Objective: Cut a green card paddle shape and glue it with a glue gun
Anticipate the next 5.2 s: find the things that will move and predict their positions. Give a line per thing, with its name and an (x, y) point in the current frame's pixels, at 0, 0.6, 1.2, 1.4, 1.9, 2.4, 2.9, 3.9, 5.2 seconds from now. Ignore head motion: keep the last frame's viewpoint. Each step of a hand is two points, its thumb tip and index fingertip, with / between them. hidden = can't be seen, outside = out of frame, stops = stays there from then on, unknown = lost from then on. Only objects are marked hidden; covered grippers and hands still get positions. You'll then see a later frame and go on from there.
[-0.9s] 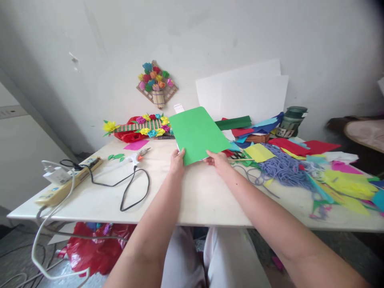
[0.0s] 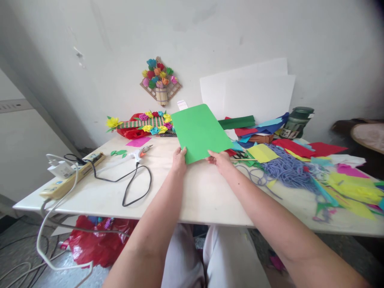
left hand: (188, 147)/(187, 145) (188, 147)/(183, 140) (188, 146)/(183, 139) (188, 146)/(182, 138) (188, 146)/(182, 138) (188, 146)/(182, 138) (188, 146)/(182, 137) (188, 146)/(182, 137) (188, 144)/(188, 142)
right hand: (207, 151)/(212, 153) (206, 151)/(211, 152) (207, 151)/(211, 151) (206, 150)/(211, 150) (205, 151)/(206, 156) stops

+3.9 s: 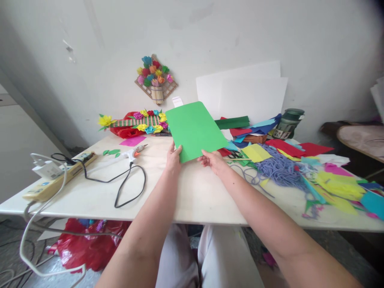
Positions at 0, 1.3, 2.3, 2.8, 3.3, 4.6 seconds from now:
left hand: (183, 145)/(178, 137) (183, 144)/(184, 141) (184, 144)/(184, 144) (183, 144)/(183, 141) (182, 144)/(182, 142) (181, 146)/(181, 144)
right hand: (201, 151)/(202, 156) (201, 149)/(201, 155) (200, 152)/(201, 157) (200, 150)/(200, 156) (197, 153)/(198, 156) (193, 157)/(195, 160)

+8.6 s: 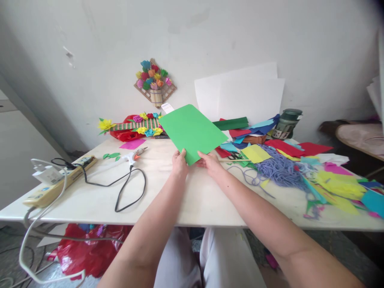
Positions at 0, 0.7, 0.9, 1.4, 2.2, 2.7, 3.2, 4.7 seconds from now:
green card with white paddle backing: (191, 133) (186, 136) (186, 138) (173, 133) (131, 129) (121, 127) (135, 109) (168, 150)
white hot glue gun: (133, 156) (133, 156) (133, 156) (133, 156) (135, 159) (126, 159) (164, 143) (213, 144)
left hand: (186, 148)/(185, 147) (182, 148)/(182, 148) (183, 149)/(182, 148) (173, 145)/(171, 143) (126, 141)/(122, 140) (117, 139)/(114, 138) (129, 125)/(125, 123) (172, 157)/(168, 156)
right hand: (198, 152)/(199, 154) (200, 154)/(201, 152) (201, 154)/(202, 152) (201, 150)/(196, 158) (136, 163)/(140, 157) (130, 159)/(129, 157) (168, 153)/(169, 143) (205, 147)/(207, 147)

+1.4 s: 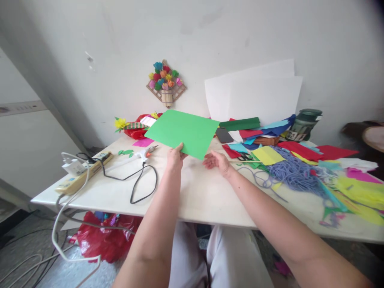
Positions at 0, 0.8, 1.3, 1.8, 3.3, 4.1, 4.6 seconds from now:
green card with white paddle backing: (183, 132) (144, 128) (136, 125) (149, 109) (178, 148) stops
white hot glue gun: (146, 153) (148, 156) (139, 155) (175, 142) (224, 144) (215, 141) (208, 144)
left hand: (183, 143)/(181, 142) (140, 139)/(136, 138) (132, 137)/(129, 136) (143, 123)/(140, 122) (182, 156)/(178, 154) (182, 154)/(179, 153) (182, 154)/(181, 152)
right hand: (211, 150)/(205, 157) (148, 160)/(151, 154) (142, 156)/(141, 153) (178, 151)/(179, 141) (214, 146)/(217, 147) (207, 148)/(207, 146) (201, 150)/(201, 148)

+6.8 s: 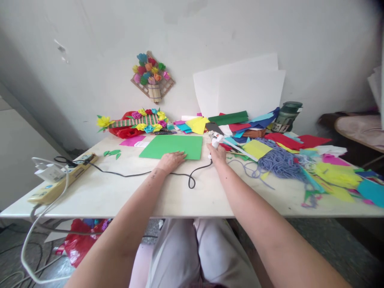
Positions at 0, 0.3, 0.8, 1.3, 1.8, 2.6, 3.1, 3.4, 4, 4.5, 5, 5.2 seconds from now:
white hot glue gun: (216, 139) (215, 140) (215, 139) (215, 139) (217, 140) (215, 142) (212, 143) (211, 142) (208, 140) (208, 139) (207, 141) (207, 143)
left hand: (185, 160)/(187, 157) (184, 159)/(187, 157) (185, 160)/(188, 158) (185, 159)/(188, 157) (182, 153)/(179, 157) (180, 150)/(179, 156) stops
right hand: (207, 144)/(209, 146) (206, 145)/(208, 145) (207, 146)/(208, 145) (208, 148)/(209, 144) (209, 144)/(212, 145) (207, 149)/(209, 151) (204, 149)/(207, 151) (203, 148)/(206, 150) (201, 146)/(205, 148) (201, 146)/(205, 148) (200, 149)/(204, 150) (200, 150)/(204, 152)

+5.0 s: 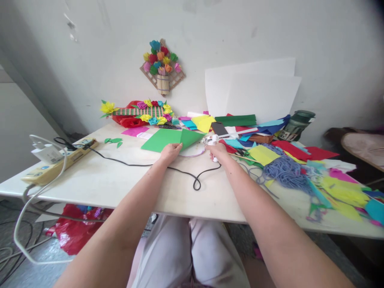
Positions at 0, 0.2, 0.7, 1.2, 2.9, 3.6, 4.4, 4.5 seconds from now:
white hot glue gun: (212, 140) (212, 142) (213, 144) (213, 143) (214, 141) (212, 144) (229, 136) (229, 136)
right hand: (205, 147)/(209, 149) (204, 148)/(208, 151) (204, 151)/(210, 155) (205, 149)/(209, 152) (205, 149)/(211, 150) (204, 152)/(211, 152) (218, 140)/(218, 144) (218, 140)/(217, 143)

